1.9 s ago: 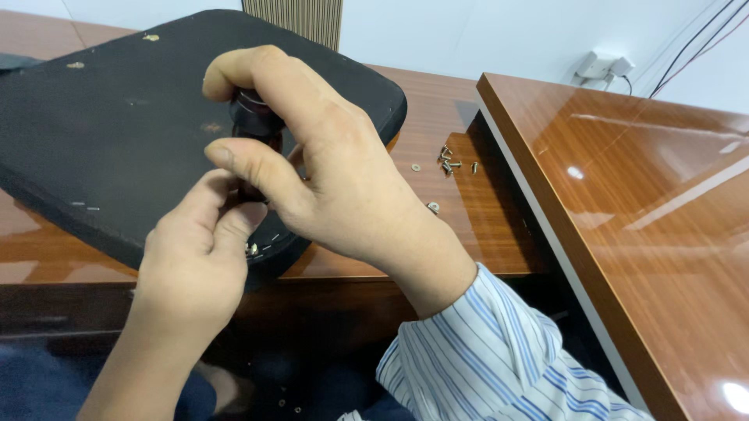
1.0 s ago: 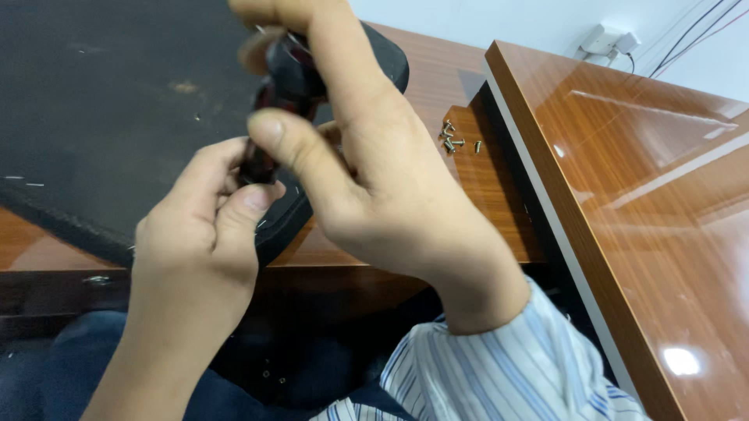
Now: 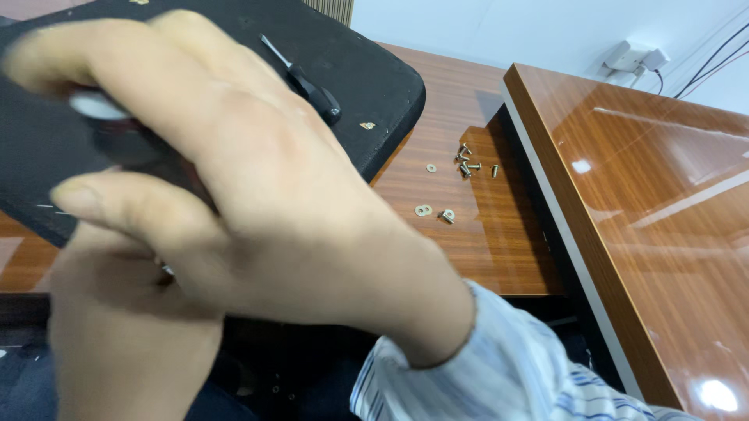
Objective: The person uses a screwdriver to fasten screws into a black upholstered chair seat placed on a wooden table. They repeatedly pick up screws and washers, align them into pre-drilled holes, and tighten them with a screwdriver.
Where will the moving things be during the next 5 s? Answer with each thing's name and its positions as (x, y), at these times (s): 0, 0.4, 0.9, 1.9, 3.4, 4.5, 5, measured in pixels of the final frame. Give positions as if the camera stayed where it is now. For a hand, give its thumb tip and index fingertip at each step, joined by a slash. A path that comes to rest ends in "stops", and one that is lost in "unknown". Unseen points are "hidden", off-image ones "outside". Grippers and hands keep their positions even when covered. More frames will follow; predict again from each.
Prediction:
black and red screwdriver with metal cap: (158, 161) (186, 165) (166, 152) (202, 168) (165, 175) (178, 161) (169, 183)
left hand: (220, 220)/(194, 211) (238, 221)/(223, 204) (214, 222)/(196, 207) (233, 229)/(216, 215) (215, 229)/(204, 203) (235, 236)/(201, 216) (237, 250)/(218, 222)
right hand: (57, 173)/(14, 46) (51, 187)/(12, 64) (100, 169)/(78, 70) unknown

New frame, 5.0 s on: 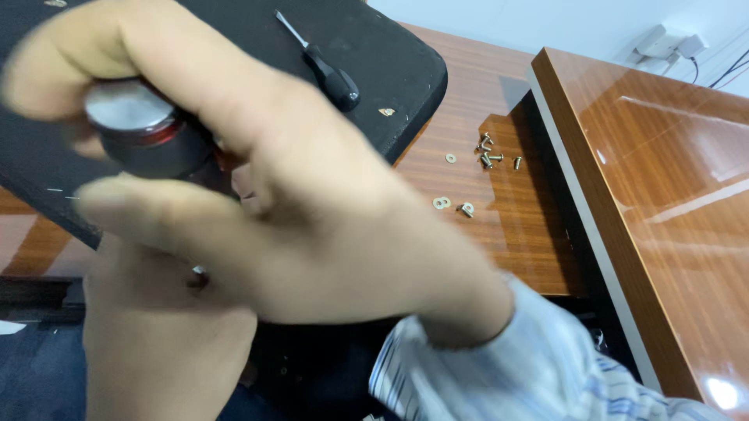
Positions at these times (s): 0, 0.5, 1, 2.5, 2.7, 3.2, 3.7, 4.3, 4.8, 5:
black and red screwdriver with metal cap: (176, 161) (189, 152) (188, 166) (173, 159) (190, 142) (166, 144) (158, 154) (182, 137) (181, 143) (164, 156)
small brass screw: hidden hidden hidden (211, 297) (202, 294) (192, 290) (208, 287) (225, 292) (237, 281) (233, 283)
left hand: (244, 233)/(225, 205) (246, 222)/(195, 195) (251, 240)/(212, 198) (235, 293)/(173, 229) (236, 286)/(173, 223) (232, 282)/(206, 223) (240, 273)/(211, 224) (247, 218)/(206, 187) (252, 219)/(224, 182) (226, 224)/(202, 213)
right hand: outside outside outside (129, 194)/(135, 79) (143, 190)/(139, 74) (152, 184)/(115, 74) (148, 171)/(119, 71) (174, 187)/(121, 92) (160, 200)/(126, 111) (68, 195)/(87, 106)

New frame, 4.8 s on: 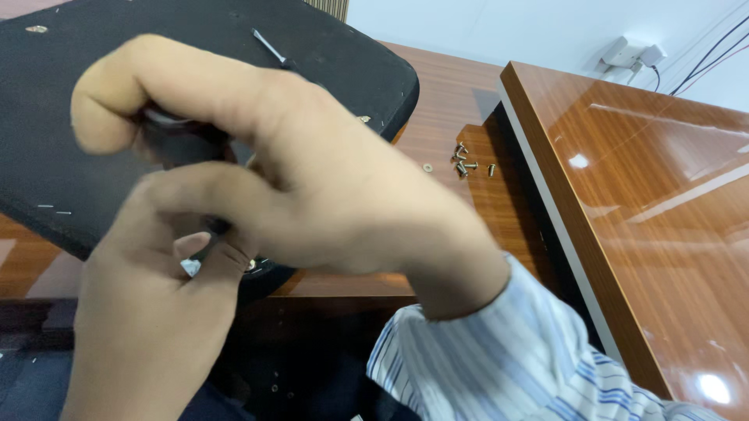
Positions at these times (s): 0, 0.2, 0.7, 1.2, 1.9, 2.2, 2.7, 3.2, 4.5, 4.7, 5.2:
black and red screwdriver with metal cap: (197, 154) (180, 167) (187, 174) (184, 165) (186, 168) (203, 161) (187, 157) (179, 174) (166, 166) (172, 163) (198, 178)
small brass screw: (252, 265) (249, 267) (242, 270) (234, 273) (244, 272) (249, 271) hidden hidden hidden hidden (244, 267)
left hand: (256, 220)/(230, 189) (230, 228)/(208, 218) (233, 235)/(211, 214) (219, 238)/(214, 215) (232, 222)/(215, 216) (222, 229)/(228, 213) (223, 219)/(223, 228) (218, 244)/(213, 241) (209, 251)/(202, 229) (214, 247)/(209, 224) (228, 240)/(223, 227)
right hand: (188, 200)/(160, 129) (116, 197)/(131, 125) (129, 212)/(108, 147) (173, 210)/(115, 134) (87, 214)/(15, 107) (106, 195)/(49, 91) (171, 203)/(148, 119) (149, 214)/(114, 110) (102, 193)/outside (137, 201)/(48, 101) (197, 220)/(132, 140)

